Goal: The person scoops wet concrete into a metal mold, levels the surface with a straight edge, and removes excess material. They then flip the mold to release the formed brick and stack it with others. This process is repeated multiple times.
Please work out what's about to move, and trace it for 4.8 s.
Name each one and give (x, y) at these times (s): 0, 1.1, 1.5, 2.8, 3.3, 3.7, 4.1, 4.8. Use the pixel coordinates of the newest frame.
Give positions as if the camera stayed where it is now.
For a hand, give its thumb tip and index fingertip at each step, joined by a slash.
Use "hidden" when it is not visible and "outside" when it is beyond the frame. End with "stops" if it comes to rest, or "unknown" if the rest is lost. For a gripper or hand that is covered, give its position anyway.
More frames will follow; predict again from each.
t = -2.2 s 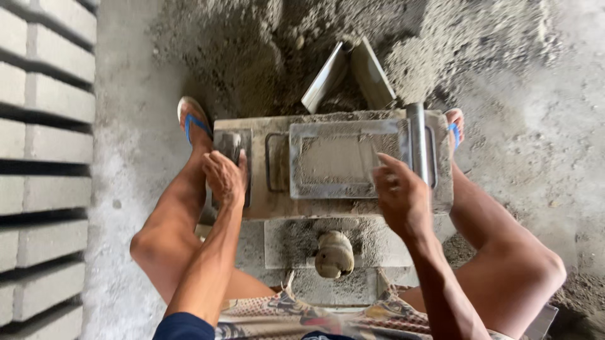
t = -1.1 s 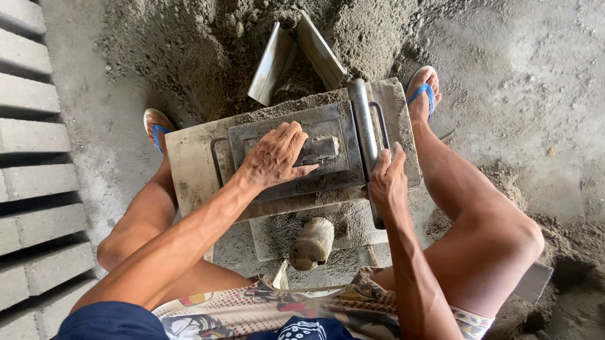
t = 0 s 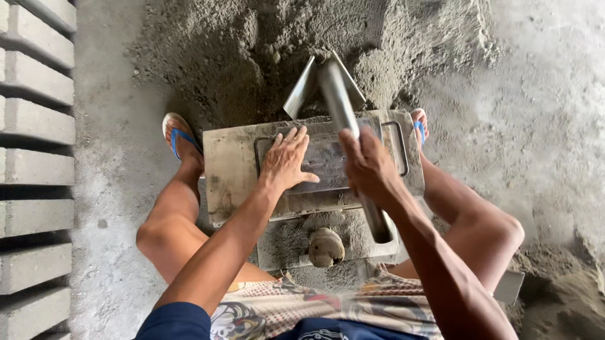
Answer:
metal brick mold with handles: (331, 159) (331, 159) (331, 159) (331, 159) (326, 163) (329, 158) (340, 167) (345, 248)
metal press lid with handle: (323, 161) (326, 157) (330, 157) (335, 163) (329, 158) (330, 158) (340, 171) (342, 257)
steel pipe: (355, 151) (348, 171) (358, 172) (386, 176) (406, 162) (406, 156) stops
left hand: (319, 188)/(307, 142) (321, 188)/(307, 142) (323, 183)/(307, 140) (327, 163)/(300, 136) (262, 136)/(260, 151) (263, 136)/(256, 147) (268, 175)/(274, 187) (276, 215)/(275, 230)
right hand: (347, 129)/(344, 148) (342, 168)/(342, 180) (351, 164)/(350, 177) (398, 165)/(376, 183) (429, 179)/(431, 175) (396, 122)/(393, 117) (378, 120)/(374, 119) (418, 228)/(413, 229)

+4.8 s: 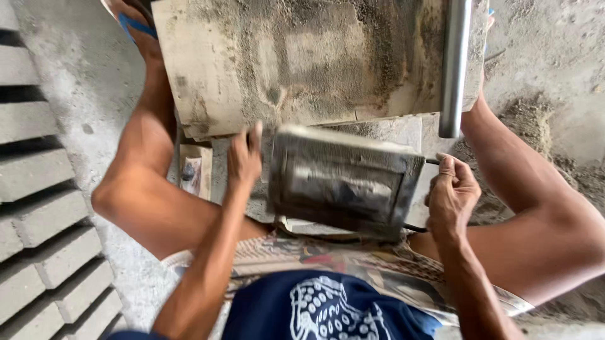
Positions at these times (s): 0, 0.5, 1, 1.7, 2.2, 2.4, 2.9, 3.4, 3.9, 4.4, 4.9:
metal brick mold with handles: (344, 181) (338, 150) (330, 144) stops
metal press lid with handle: (342, 186) (344, 191) (344, 191) (358, 199) (251, 65) (218, 61) (209, 58) stops
molded concrete brick: hidden (340, 173) (340, 173) (340, 173) (340, 173) (340, 173) (340, 173) (340, 181) (303, 23) hidden hidden
left hand: (258, 132)/(261, 147) (266, 143)/(270, 158) (276, 153)/(271, 160) (372, 230)/(365, 189) (271, 94)/(236, 74) (241, 69)/(207, 60) (253, 114)/(267, 125) (275, 143)/(289, 153) outside/(235, 4) unknown
right hand: (452, 161)/(444, 160) (421, 142)/(418, 143) (418, 150)/(409, 152) (413, 235)/(426, 196) (280, 75)/(261, 24) (230, 45)/outside (385, 102)/(380, 82) (405, 161)/(405, 179) outside/(357, 1) unknown

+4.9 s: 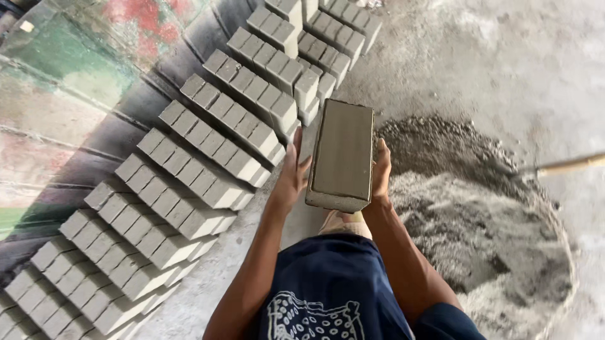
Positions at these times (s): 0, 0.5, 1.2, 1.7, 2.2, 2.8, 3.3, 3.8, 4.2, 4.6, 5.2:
molded concrete brick: (341, 154) outside outside (302, 39) (298, 42) (298, 45) (294, 37) (294, 37) hidden hidden hidden
black rectangular base plate: hidden hidden hidden hidden hidden hidden (325, 63) (342, 1) (269, 56) (234, 263) outside
left hand: (286, 135)/(296, 135) outside (307, 10)/(299, 13) (291, 46)/(293, 54) (295, 61)/(296, 71) (289, 61)/(297, 70) (305, 64)/(302, 68) outside (284, 114)/(281, 116) (297, 301)/(294, 294) outside
right hand: (381, 135)/(342, 137) outside (325, 23)/(331, 32) (327, 65)/(326, 59) (313, 40)/(317, 54) (316, 50)/(315, 59) (325, 51)/(322, 57) outside (261, 12)/(250, 7) (208, 258)/(190, 247) outside

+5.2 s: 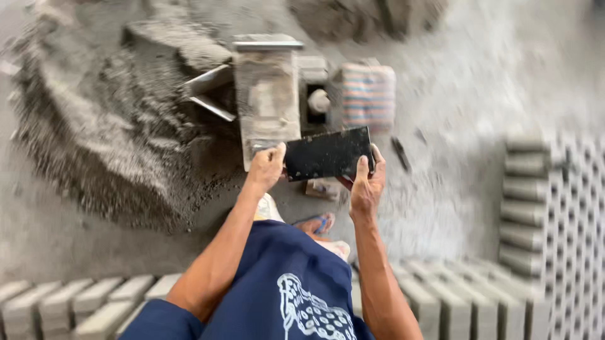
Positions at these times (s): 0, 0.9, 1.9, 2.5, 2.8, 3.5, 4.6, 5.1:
metal brick mold with handles: (317, 100) (317, 100) (317, 100) (317, 100) (317, 100) (318, 106) (279, 95) (266, 95)
black rectangular base plate: (328, 154) (255, 73) (270, 83) (261, 94) (266, 93) (274, 93) (274, 93) hidden
left hand: (282, 151)/(284, 160) (231, 104)/(237, 112) (280, 91)/(272, 109) (272, 102)/(263, 120) (274, 102)/(265, 121) (314, 126)/(306, 126) (274, 134)/(278, 133) (234, 126)/(233, 130)
right hand: (366, 161)/(373, 151) (287, 52)/(282, 43) (279, 69)/(270, 61) (267, 79)/(259, 73) (270, 77)/(263, 71) (313, 79)/(315, 77) (270, 47)/(273, 54) (239, 51)/(234, 49)

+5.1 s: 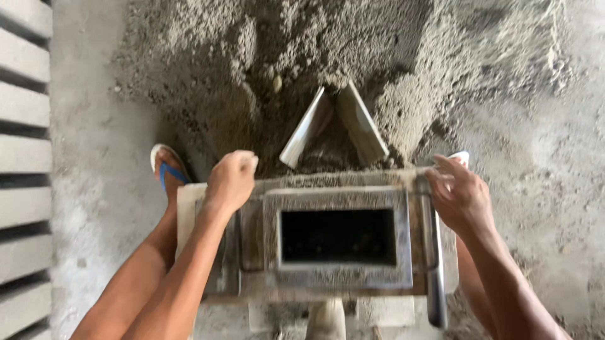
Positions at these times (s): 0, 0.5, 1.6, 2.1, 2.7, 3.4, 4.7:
flat metal scraper plate: (306, 127) (283, 51) (269, 127) (287, 114) (283, 108) (326, 159) (263, 169)
flat metal scraper plate: (362, 124) (386, 45) (358, 103) (356, 113) (412, 101) (373, 212) (320, 220)
left hand: (256, 167)/(253, 163) (279, 56)/(274, 50) (268, 131)/(265, 137) (284, 127)/(285, 129) (281, 156)/(285, 155) (308, 188)/(304, 189) (258, 204)/(250, 179)
right hand: (425, 180)/(427, 167) (401, 55)/(407, 46) (363, 108)/(371, 119) (359, 127)/(357, 134) (405, 141)/(399, 139) (396, 222)/(392, 216) (361, 224)/(335, 215)

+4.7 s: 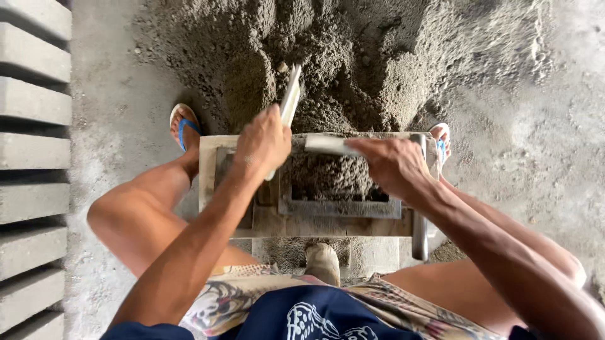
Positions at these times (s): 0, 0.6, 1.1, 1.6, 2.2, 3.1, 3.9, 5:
steel pipe: (420, 208) (420, 208) (420, 208) (420, 208) (420, 208) (420, 208) (420, 208) (433, 192)
flat metal scraper plate: (286, 111) (313, 149) (359, 159) (272, 121) (313, 88) stops
flat metal scraper plate: (336, 146) (373, 156) (352, 195) (433, 137) (368, 86) stops
wooden tamper block with handle: hidden hidden hidden hidden hidden hidden (154, 249) (357, 170)
left hand: (285, 133)/(277, 117) (318, 196)/(304, 178) (333, 169)/(360, 157) (266, 136)/(263, 123) (305, 80)/(297, 87) (137, 181)/(143, 161) (166, 258)/(144, 243) (391, 192)/(383, 162)
right hand: (367, 152)/(346, 148) (388, 205)/(383, 177) (397, 187)/(386, 188) (429, 156)/(433, 169) (397, 116)/(401, 106) (235, 144)/(249, 156) (121, 217)/(139, 217) (429, 181)/(439, 184)

